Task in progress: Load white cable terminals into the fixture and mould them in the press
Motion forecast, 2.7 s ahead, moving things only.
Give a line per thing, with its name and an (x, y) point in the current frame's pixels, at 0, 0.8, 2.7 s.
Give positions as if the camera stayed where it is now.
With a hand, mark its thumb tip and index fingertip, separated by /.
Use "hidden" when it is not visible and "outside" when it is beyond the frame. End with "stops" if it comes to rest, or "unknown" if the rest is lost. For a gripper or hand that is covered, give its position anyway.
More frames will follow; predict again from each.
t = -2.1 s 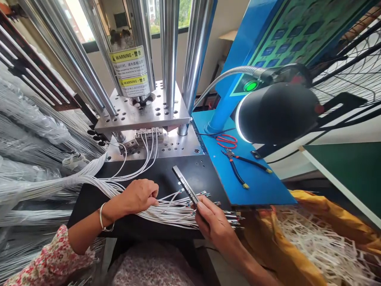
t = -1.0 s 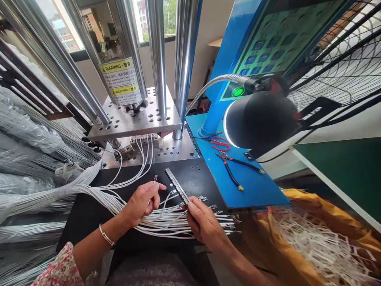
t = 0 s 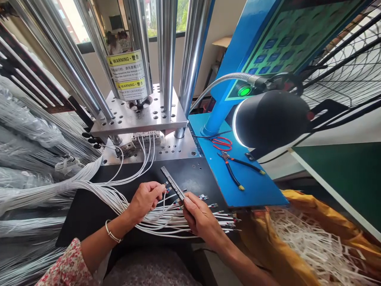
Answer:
metal fixture bar: (174, 184) (170, 185) (178, 195)
metal fixture bar: (148, 134) (148, 134) (162, 155)
small bunch of white cables: (145, 163) (145, 163) (113, 164)
left hand: (166, 185)/(166, 195) (165, 185)/(164, 195) (116, 159)/(113, 161)
right hand: (183, 197)/(185, 210) (180, 197)/(185, 210) (178, 154)/(180, 158)

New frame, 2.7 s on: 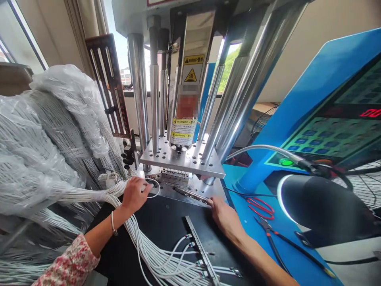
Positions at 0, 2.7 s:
left hand: (151, 183)/(147, 184) (184, 221)/(186, 221)
right hand: (210, 200)/(211, 206) outside

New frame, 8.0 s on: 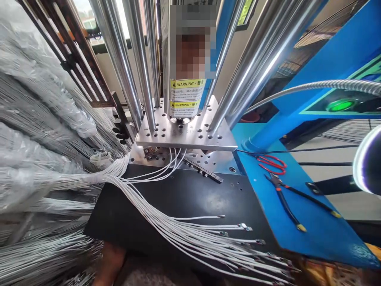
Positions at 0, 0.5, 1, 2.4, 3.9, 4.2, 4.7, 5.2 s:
metal fixture bar: (203, 170) (203, 170) (203, 170) (203, 170) (199, 169) (201, 172) (188, 184) (183, 189)
small bunch of white cables: hidden hidden (170, 218) (204, 218) (183, 219) (178, 215) (180, 215) (182, 217)

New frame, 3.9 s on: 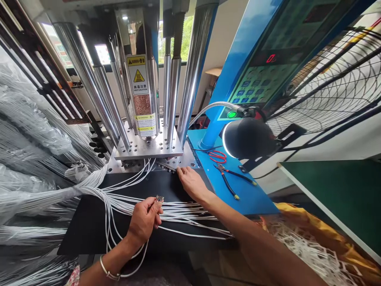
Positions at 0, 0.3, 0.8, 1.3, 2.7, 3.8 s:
metal fixture bar: (168, 168) (169, 171) (158, 181) (155, 185) stops
left hand: (162, 199)/(162, 211) (157, 196)/(159, 203) (161, 198)/(162, 206) (163, 197)/(162, 207) (153, 193)/(155, 201) (149, 187)/(151, 197)
right hand: (184, 174)/(178, 171) (180, 183)/(179, 181) (166, 185)/(170, 195) (163, 190)/(168, 200) (164, 194)/(169, 204) (165, 194)/(170, 205)

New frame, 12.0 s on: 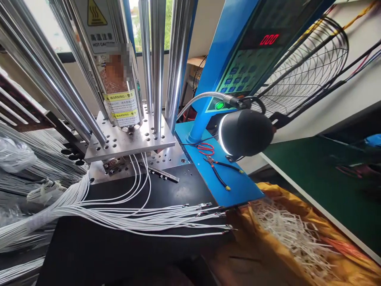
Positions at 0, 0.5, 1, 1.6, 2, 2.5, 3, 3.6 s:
small bunch of white cables: hidden hidden hidden (170, 205) (172, 199) (169, 186) (152, 220) (158, 216)

